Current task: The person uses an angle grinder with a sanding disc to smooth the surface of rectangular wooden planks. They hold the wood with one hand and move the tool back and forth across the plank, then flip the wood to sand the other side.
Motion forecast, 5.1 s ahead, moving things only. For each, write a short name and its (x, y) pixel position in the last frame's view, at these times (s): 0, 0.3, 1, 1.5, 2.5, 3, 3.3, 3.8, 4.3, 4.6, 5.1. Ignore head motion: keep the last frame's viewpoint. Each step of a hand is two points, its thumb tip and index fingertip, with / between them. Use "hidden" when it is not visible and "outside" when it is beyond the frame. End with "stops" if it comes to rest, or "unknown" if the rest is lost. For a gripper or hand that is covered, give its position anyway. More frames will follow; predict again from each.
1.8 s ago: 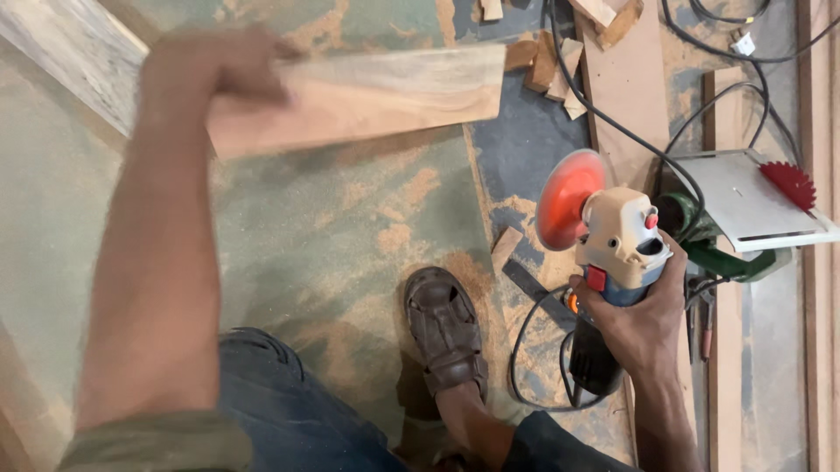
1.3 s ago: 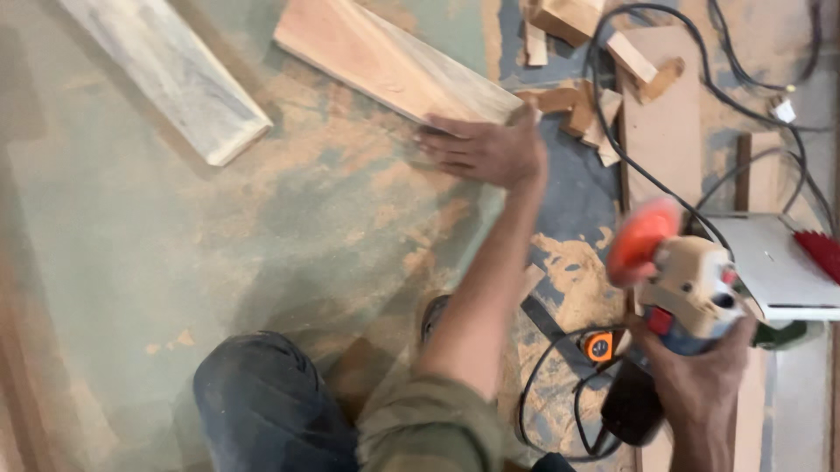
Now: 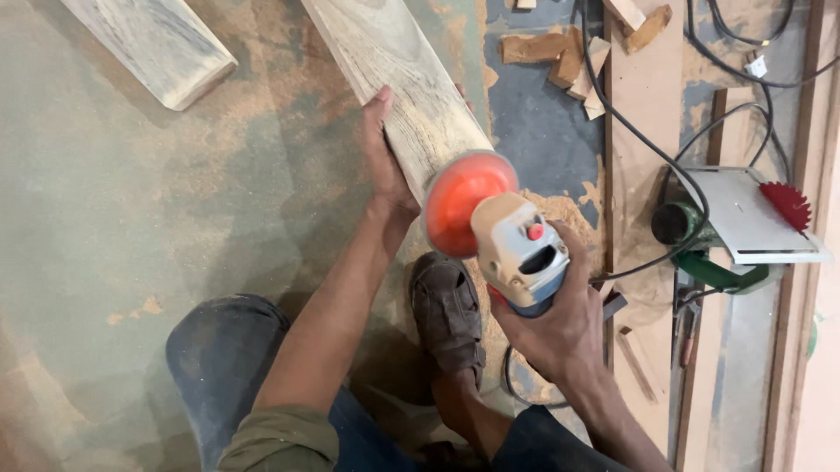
angle grinder with orange sanding disc: (518, 256) (542, 242) (528, 249) (595, 236) (588, 223) (499, 256) (591, 218) (599, 229) (501, 236) (540, 222) (518, 236)
wooden plank with gray and orange grain: (394, 79) (386, 82) (391, 77) (387, 78) (390, 69) (387, 62) (384, 62) (361, 57) (350, 61) stops
left hand: (380, 93)/(446, 80) (381, 95)/(436, 74) (374, 85)/(438, 61) (359, 84)/(432, 55) (371, 88)/(432, 57) (373, 84)/(435, 60) (366, 88)/(422, 49) (351, 113)/(376, 104) (331, 101)/(374, 84) (337, 105)/(376, 85) (341, 104)/(373, 92)
right hand: (498, 293)/(561, 218) (513, 269)/(591, 206) (499, 272)/(571, 207) (555, 251)/(630, 199) (550, 246)/(621, 198) (483, 285)/(550, 217) (556, 242)/(609, 194) (559, 256)/(628, 208) (477, 270)/(543, 196) (507, 245)/(585, 184) (488, 261)/(560, 200)

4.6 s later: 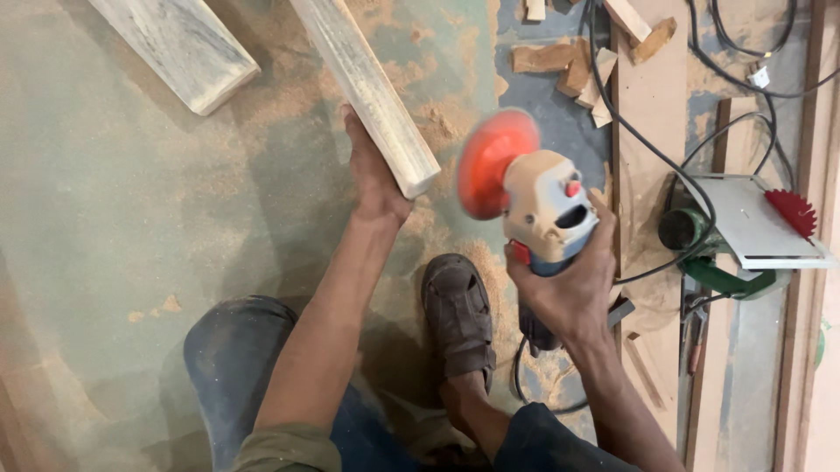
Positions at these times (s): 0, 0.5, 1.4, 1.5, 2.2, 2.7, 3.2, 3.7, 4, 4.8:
angle grinder with orange sanding disc: (542, 226) (521, 239) (565, 236) (550, 236) (472, 243) (537, 228) (474, 246) (533, 228) (469, 249) (455, 256)
wooden plank with gray and orange grain: (361, 79) (361, 73) (307, 91) (322, 87) (346, 90) (350, 92) (354, 95) (347, 87) stops
left hand: (345, 114)/(382, 95) (349, 113)/(378, 102) (271, 119)/(342, 95) (319, 121)/(361, 112) (308, 118)/(359, 93) (310, 114)/(352, 90) (309, 115)/(360, 93) (309, 113)/(348, 92) (307, 112)/(352, 84) (304, 109)/(345, 80)
right hand: (511, 247)/(585, 188) (492, 264)/(561, 204) (529, 253)/(589, 208) (517, 255)/(581, 202) (465, 279)/(513, 210) (510, 249)/(577, 193) (461, 281)/(510, 214) (505, 243)/(567, 192) (463, 283)/(511, 217) (448, 287)/(497, 222)

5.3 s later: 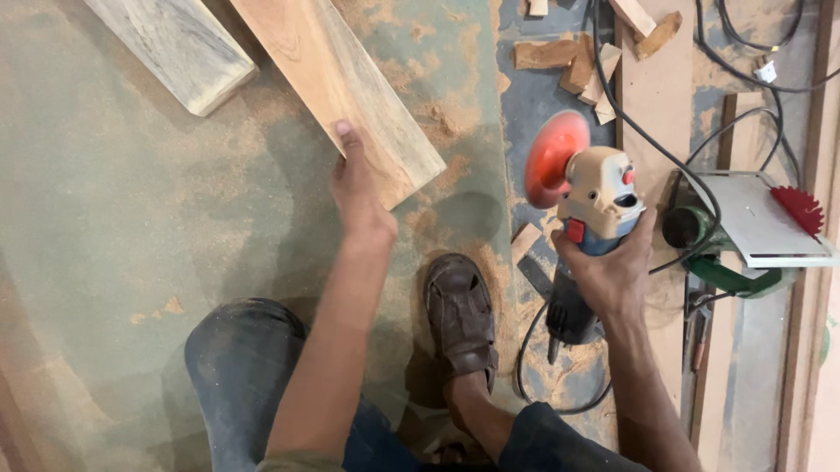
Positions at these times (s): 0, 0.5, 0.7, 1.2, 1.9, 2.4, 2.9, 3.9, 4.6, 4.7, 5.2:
angle grinder with orange sanding disc: (591, 220) (510, 234) (499, 234) (530, 228) (506, 237) (535, 229) (546, 217) (555, 171) (596, 205) (596, 202) (585, 200)
wooden plank with gray and orange grain: (335, 85) (331, 86) (333, 89) (336, 85) (333, 81) (314, 78) (113, 50) (97, 48) stops
pinkish tan wooden plank: hidden hidden hidden hidden hidden hidden outside outside (234, 249) (320, 181) (399, 145)
left hand: (341, 125)/(359, 139) (320, 125)/(349, 104) (316, 126)/(350, 100) (316, 123)/(344, 105) (316, 121)/(345, 104) (307, 125)/(348, 97) (27, 48)/(61, 85) outside (250, 248)/(182, 201) (324, 206)/(275, 140) (329, 222)/(294, 156)
right hand: (557, 237)/(620, 207) (480, 265)/(547, 194) (474, 265)/(539, 193) (500, 246)/(574, 192) (476, 263)/(542, 200) (500, 247)/(556, 205) (517, 235)/(573, 188) (533, 194)/(562, 178) (566, 217)/(621, 183) (565, 218)/(624, 180) (552, 215)/(608, 163)

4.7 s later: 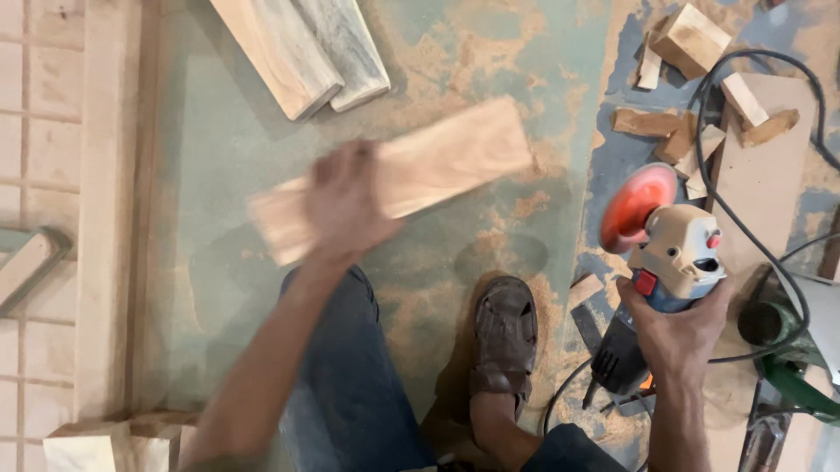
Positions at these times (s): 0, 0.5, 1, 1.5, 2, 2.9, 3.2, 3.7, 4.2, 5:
angle grinder with orange sanding disc: (660, 275) (645, 268) (621, 249) (531, 194) (563, 186) (511, 237) (462, 240) (709, 206) (691, 243) (543, 199)
pinkish tan wooden plank: (394, 177) (470, 170) (490, 153) (491, 144) (506, 143) (504, 139) (500, 137) (506, 145) (518, 118) (482, 140)
left hand: (399, 208)/(376, 146) (401, 225)/(389, 163) (420, 188)/(384, 156) (431, 186)/(410, 148) (434, 191)/(416, 154) (406, 153)/(413, 153) (404, 154)/(413, 154) (411, 161)/(415, 160) (428, 197)/(407, 167) (413, 196)/(401, 167)
right hand: (622, 283)/(698, 262) (605, 273)/(679, 238) (582, 262)/(654, 218) (512, 234)/(568, 162) (548, 221)/(613, 156) (503, 277)/(550, 210) (469, 276)/(500, 203) (675, 218)/(746, 197) (653, 252)/(715, 224) (522, 237)/(584, 160)

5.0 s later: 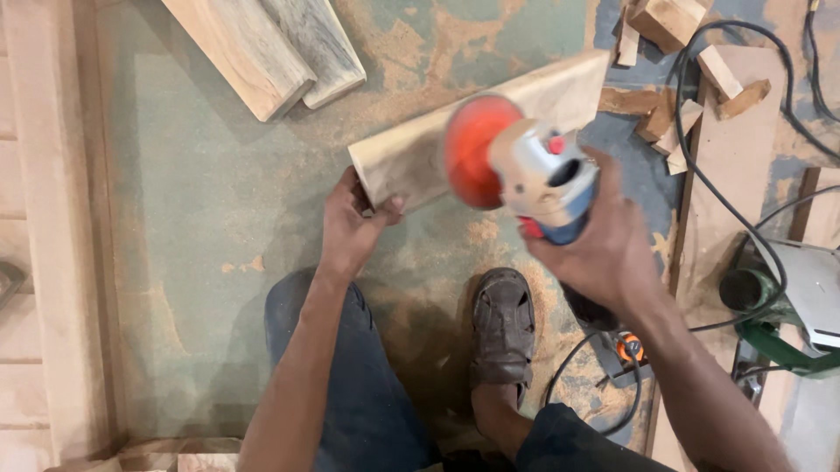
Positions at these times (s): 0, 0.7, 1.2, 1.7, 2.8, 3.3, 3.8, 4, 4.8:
angle grinder with orange sanding disc: (545, 190) (601, 137) (676, 195) (446, 239) (692, 216) (687, 259) (712, 278) (714, 296) (658, 298)
pinkish tan wooden plank: (479, 134) (480, 139) (472, 134) (470, 125) (476, 102) (500, 89) (505, 97) (511, 87) (502, 114)
left hand: (402, 196)/(385, 165) (406, 206)/(386, 170) (374, 169)/(355, 148) (365, 158)/(357, 156) (409, 205)/(387, 181) (512, 193)/(449, 141) (536, 190)/(550, 183) (485, 137)/(532, 138) (506, 141)/(547, 124)
right hand: (526, 232)/(585, 146) (587, 174)/(646, 115) (639, 215)/(706, 180) (465, 279)/(481, 200) (659, 228)/(716, 193) (655, 271)/(702, 239) (669, 289)/(744, 259) (670, 310)/(749, 270) (618, 320)/(705, 270)

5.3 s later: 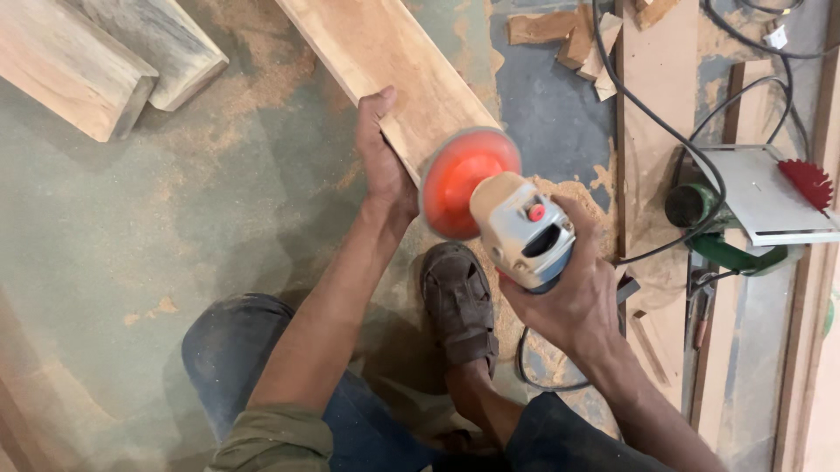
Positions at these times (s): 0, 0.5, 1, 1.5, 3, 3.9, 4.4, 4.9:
angle grinder with orange sanding disc: (521, 236) (586, 221) (593, 205) (508, 240) (603, 223) (504, 219) (518, 221) (540, 220)
pinkish tan wooden plank: (391, 68) (369, 67) (376, 64) (376, 70) (360, 55) (352, 66) stops
left hand: (388, 96)/(430, 71) (371, 94)/(422, 64) (371, 94)/(416, 60) (371, 91)/(418, 72) (368, 94)/(382, 106) (326, 94)/(367, 78) (323, 91)/(368, 71) (327, 91)/(368, 80)
right hand: (506, 274)/(563, 200) (552, 249)/(627, 192) (554, 235)/(631, 176) (486, 278)/(547, 207) (566, 238)/(639, 193) (478, 258)/(546, 185) (488, 258)/(563, 190) (504, 245)/(578, 180)

